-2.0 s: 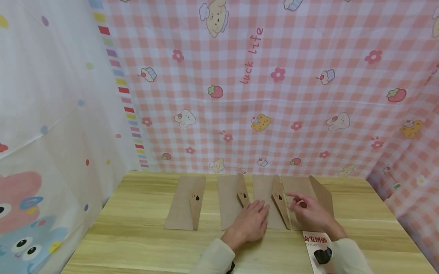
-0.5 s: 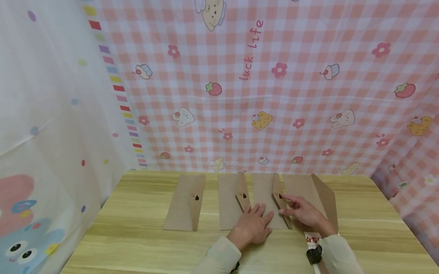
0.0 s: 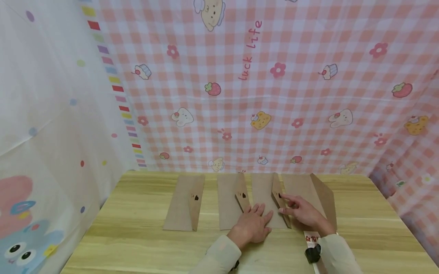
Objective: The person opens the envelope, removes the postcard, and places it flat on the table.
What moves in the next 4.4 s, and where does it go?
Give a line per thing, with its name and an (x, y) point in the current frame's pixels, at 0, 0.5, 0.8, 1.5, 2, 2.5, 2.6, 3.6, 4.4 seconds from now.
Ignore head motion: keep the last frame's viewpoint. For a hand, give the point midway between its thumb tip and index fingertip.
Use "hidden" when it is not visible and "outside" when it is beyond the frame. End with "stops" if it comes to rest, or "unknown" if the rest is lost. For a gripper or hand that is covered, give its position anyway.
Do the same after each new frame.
right hand: (275, 198) (276, 198) (276, 197) (280, 195) (284, 194) (286, 193) (287, 193) (290, 195) (283, 192)

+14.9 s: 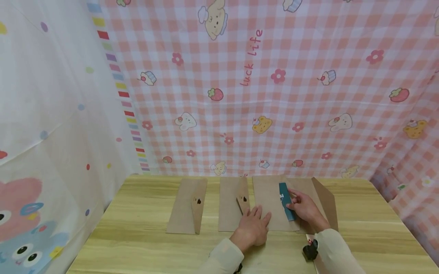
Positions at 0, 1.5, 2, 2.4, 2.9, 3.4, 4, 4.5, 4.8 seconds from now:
right hand: (284, 194) (286, 194) (287, 194) (288, 194) (289, 194) (291, 195) (293, 194) stops

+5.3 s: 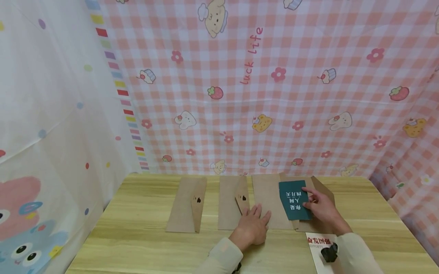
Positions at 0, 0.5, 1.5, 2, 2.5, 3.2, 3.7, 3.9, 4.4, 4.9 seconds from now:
teal postcard with white Chinese characters: (294, 200) (296, 201) (300, 202) (303, 201) (305, 201) (308, 202) (308, 203) (308, 204) (308, 209) (307, 212)
right hand: (299, 193) (301, 193) (306, 192) (309, 192) (310, 191) (311, 192) (312, 192) (312, 192) (311, 197) (310, 200)

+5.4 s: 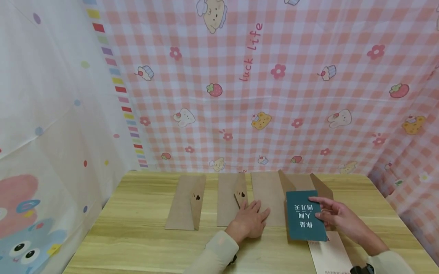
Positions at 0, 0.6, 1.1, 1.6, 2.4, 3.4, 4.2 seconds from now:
teal postcard with white Chinese characters: (305, 215) (301, 223) (300, 230) (297, 236) (293, 245) (290, 250) (289, 251)
right hand: (307, 201) (303, 211) (301, 218) (299, 221) (295, 229) (291, 234) (291, 237)

